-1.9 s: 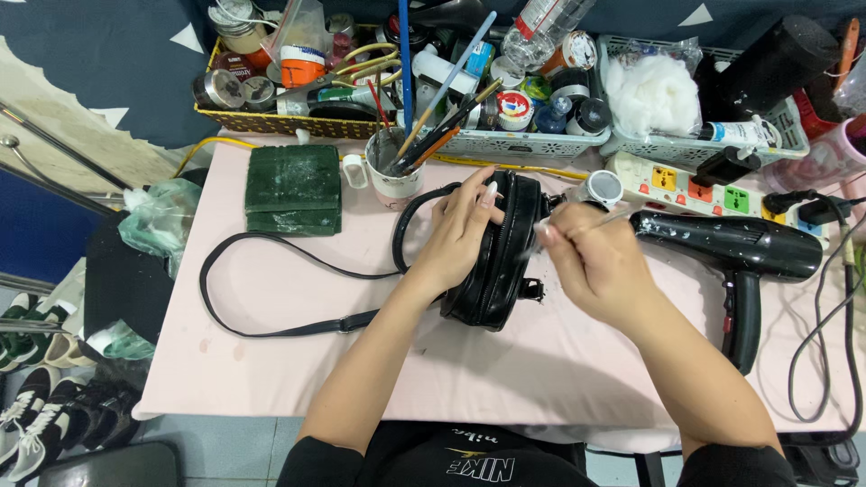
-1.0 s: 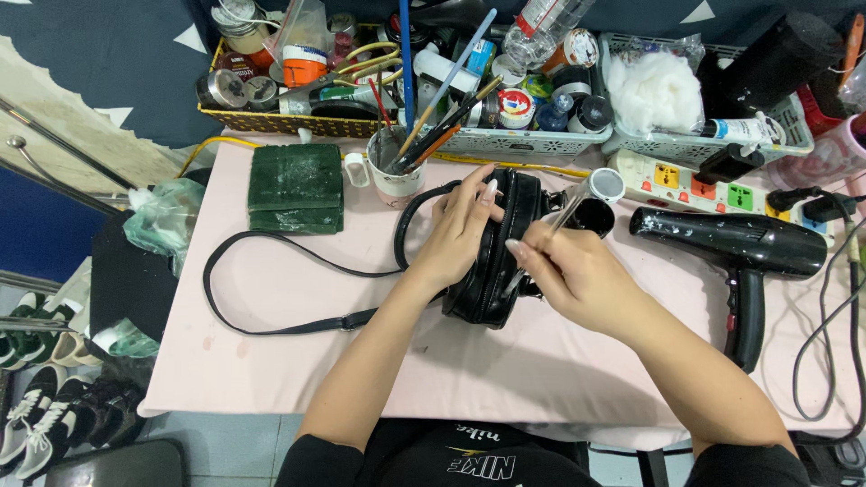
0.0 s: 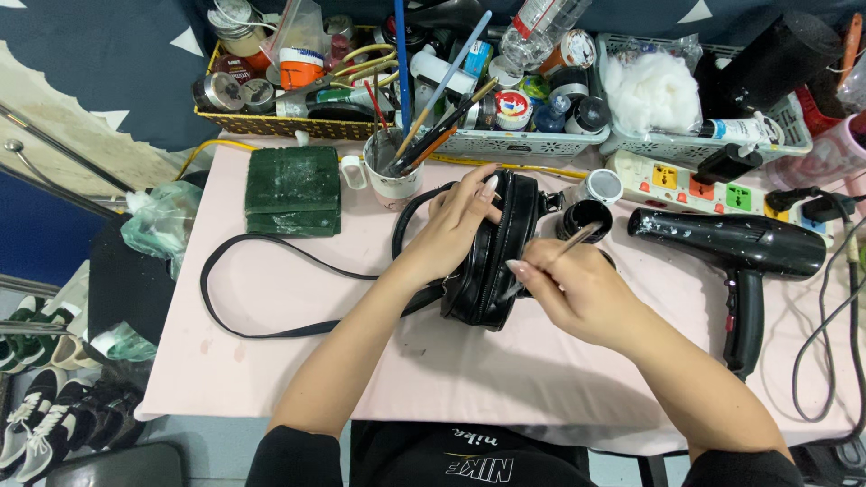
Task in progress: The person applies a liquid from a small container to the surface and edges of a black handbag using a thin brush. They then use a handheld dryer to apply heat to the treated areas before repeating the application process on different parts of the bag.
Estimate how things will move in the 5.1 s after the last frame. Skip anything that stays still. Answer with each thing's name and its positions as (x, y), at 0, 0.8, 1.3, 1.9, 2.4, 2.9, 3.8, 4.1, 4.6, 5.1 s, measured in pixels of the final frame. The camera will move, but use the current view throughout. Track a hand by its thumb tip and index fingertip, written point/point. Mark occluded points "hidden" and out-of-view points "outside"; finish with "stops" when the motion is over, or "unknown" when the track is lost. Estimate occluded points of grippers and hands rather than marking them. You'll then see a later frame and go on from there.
thin clear-handled brush: (552, 260) (607, 249) (608, 253) (613, 236) (649, 186) (651, 208) (631, 202) (616, 192) (628, 204) (614, 253)
right hand: (519, 270)/(530, 272) (566, 232)/(575, 235) (564, 242)/(578, 240) (577, 220)/(591, 229) (612, 182)/(613, 206) (601, 200)/(605, 212) (586, 186)/(592, 195) (568, 184)/(578, 187) (576, 189)/(583, 191) (569, 233)/(586, 240)

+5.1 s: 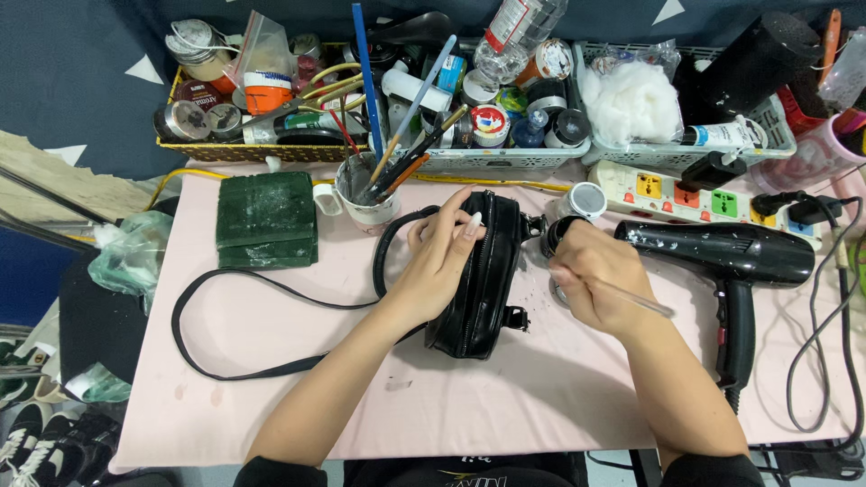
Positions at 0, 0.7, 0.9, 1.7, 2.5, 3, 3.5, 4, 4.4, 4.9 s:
thin clear-handled brush: (598, 284) (651, 232) (641, 236) (609, 228) (617, 169) (587, 174) (613, 272) (630, 257) (599, 349) (612, 376)
right hand: (551, 263)/(569, 270) (610, 207)/(618, 239) (597, 207)/(602, 234) (558, 210)/(582, 231) (575, 158)/(590, 186) (558, 160)/(578, 185) (566, 238)/(585, 263) (587, 234)/(597, 263) (556, 322)/(586, 324) (563, 367)/(571, 339)

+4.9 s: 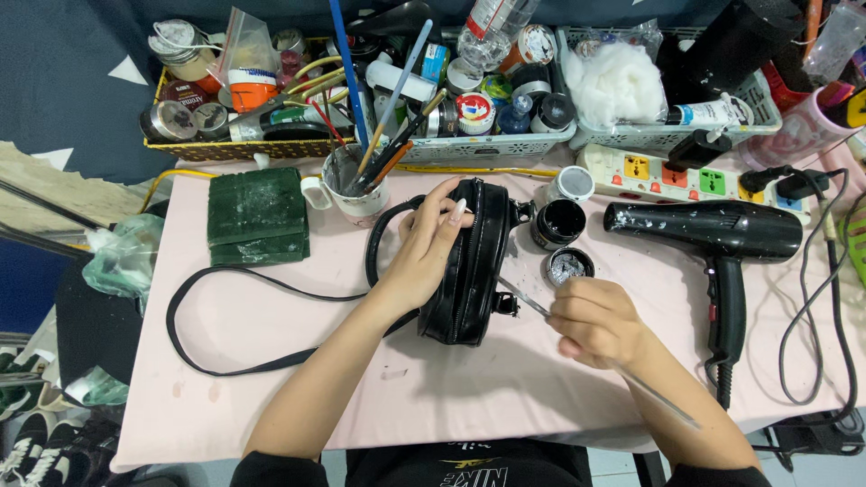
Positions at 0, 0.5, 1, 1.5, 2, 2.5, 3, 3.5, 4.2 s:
black leather handbag: (465, 262) (473, 266) (487, 268) (495, 270) (493, 268) (488, 267) (487, 269) stops
thin clear-handled brush: (598, 352) (735, 271) (644, 281) (632, 283) (659, 384) (640, 385) (617, 373) (641, 288) (645, 284)
left hand: (456, 216)/(459, 183) (464, 223)/(470, 186) (493, 236)/(495, 192) (511, 253)/(513, 202) (511, 253)/(511, 203) (507, 252)/(506, 201) (504, 249)/(504, 201) (501, 247)/(504, 202) (493, 246)/(499, 203)
right hand: (550, 346)/(557, 318) (721, 257)/(703, 257) (620, 269)/(624, 274) (616, 273)/(616, 278) (626, 365)/(626, 350) (587, 348)/(595, 345) (568, 337)/(586, 341) (614, 266)/(622, 278) (591, 258)/(600, 267)

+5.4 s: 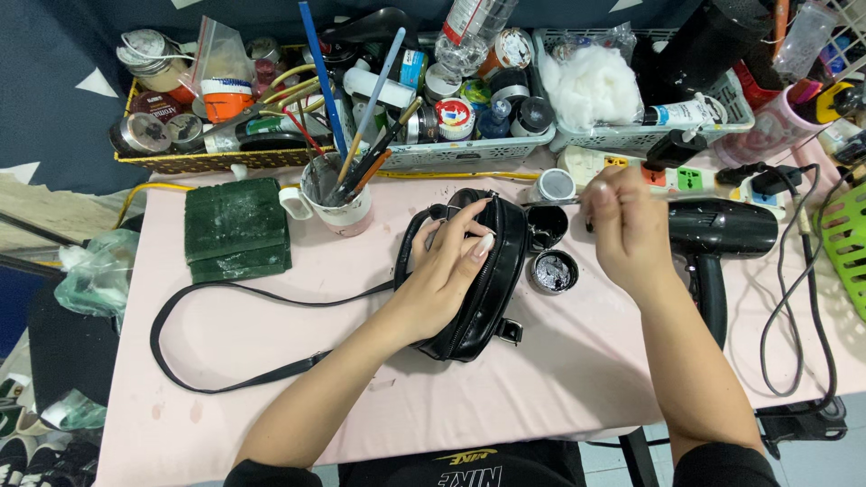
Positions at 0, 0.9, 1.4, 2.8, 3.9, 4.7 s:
thin clear-handled brush: (616, 198) (626, 229) (601, 344) (589, 349) (615, 242) (589, 262)
left hand: (477, 249)/(482, 206) (462, 240)/(469, 200) (458, 233)/(466, 196) (456, 227)/(469, 195) (431, 218)/(451, 190) (445, 225)/(456, 194)
right hand: (600, 187)/(598, 201) (583, 217)/(581, 226) (566, 309)/(571, 308) (578, 326)/(577, 333) (619, 277)/(605, 248) (677, 284)/(710, 284)

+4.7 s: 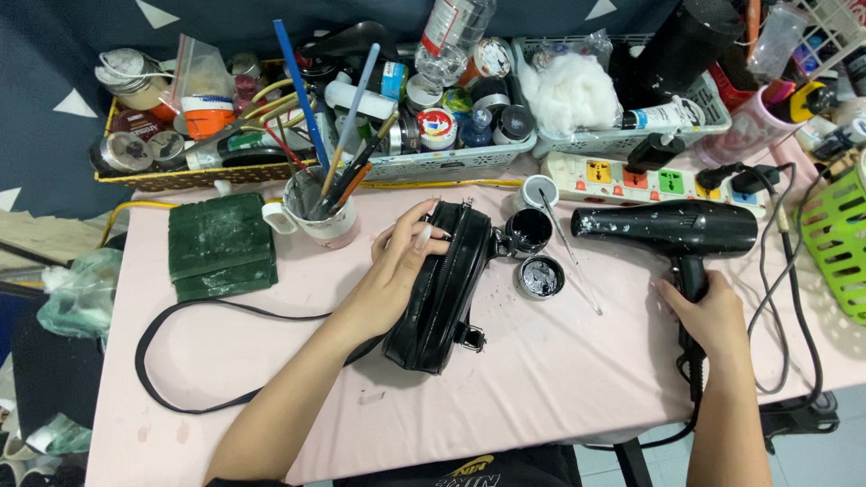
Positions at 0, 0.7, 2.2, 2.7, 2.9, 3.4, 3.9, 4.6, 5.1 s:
black leather handbag: (438, 285) (435, 287) (435, 285) (434, 288) (433, 287) (438, 292) (437, 292) (402, 272) (404, 275)
black hair dryer: (677, 230) (704, 152) (662, 122) (666, 125) (637, 131) (600, 119) (586, 122) (567, 175) (614, 175)
left hand: (422, 238)/(434, 206) (422, 237)/(432, 203) (424, 253)/(396, 277) (428, 268)/(391, 281) (407, 264)/(392, 277) (335, 248)/(387, 243) (422, 337)/(394, 315) (397, 319)/(358, 319) (401, 322)/(361, 320)
right hand: (663, 284)/(696, 282) (707, 242)/(719, 208) (692, 208)/(684, 164) (696, 212)/(688, 181) (670, 207)/(665, 167) (640, 195)/(636, 157) (628, 194)/(622, 155) (617, 232)/(618, 198) (632, 239)/(635, 204)

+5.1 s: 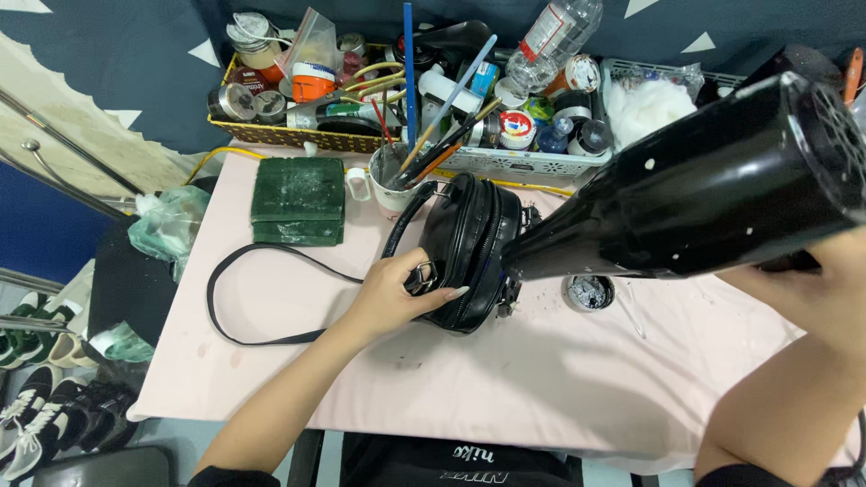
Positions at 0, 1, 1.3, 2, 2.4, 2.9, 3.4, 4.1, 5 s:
black leather handbag: (467, 253) (479, 237) (480, 237) (476, 237) (475, 238) (475, 240) (474, 243) (472, 243) (467, 239)
black hair dryer: (704, 189) (725, 238) (714, 256) (709, 213) (686, 244) (702, 178) (714, 154) (716, 150) (706, 139)
left hand: (454, 295)/(418, 285) (461, 293)/(427, 279) (460, 292)/(424, 280) (454, 291)/(424, 278) (453, 286)/(420, 276) (448, 289)/(418, 276) (447, 293)/(422, 276) (442, 300)/(417, 280) (436, 290)/(413, 274)
right hand: (698, 262)/(710, 228) (701, 271)/(725, 241) (702, 268)/(725, 237) (699, 251)/(725, 221) (693, 239)/(718, 208) (696, 231)/(721, 200) (712, 214)/(731, 190) (714, 214)/(731, 193) (710, 205)/(729, 181)

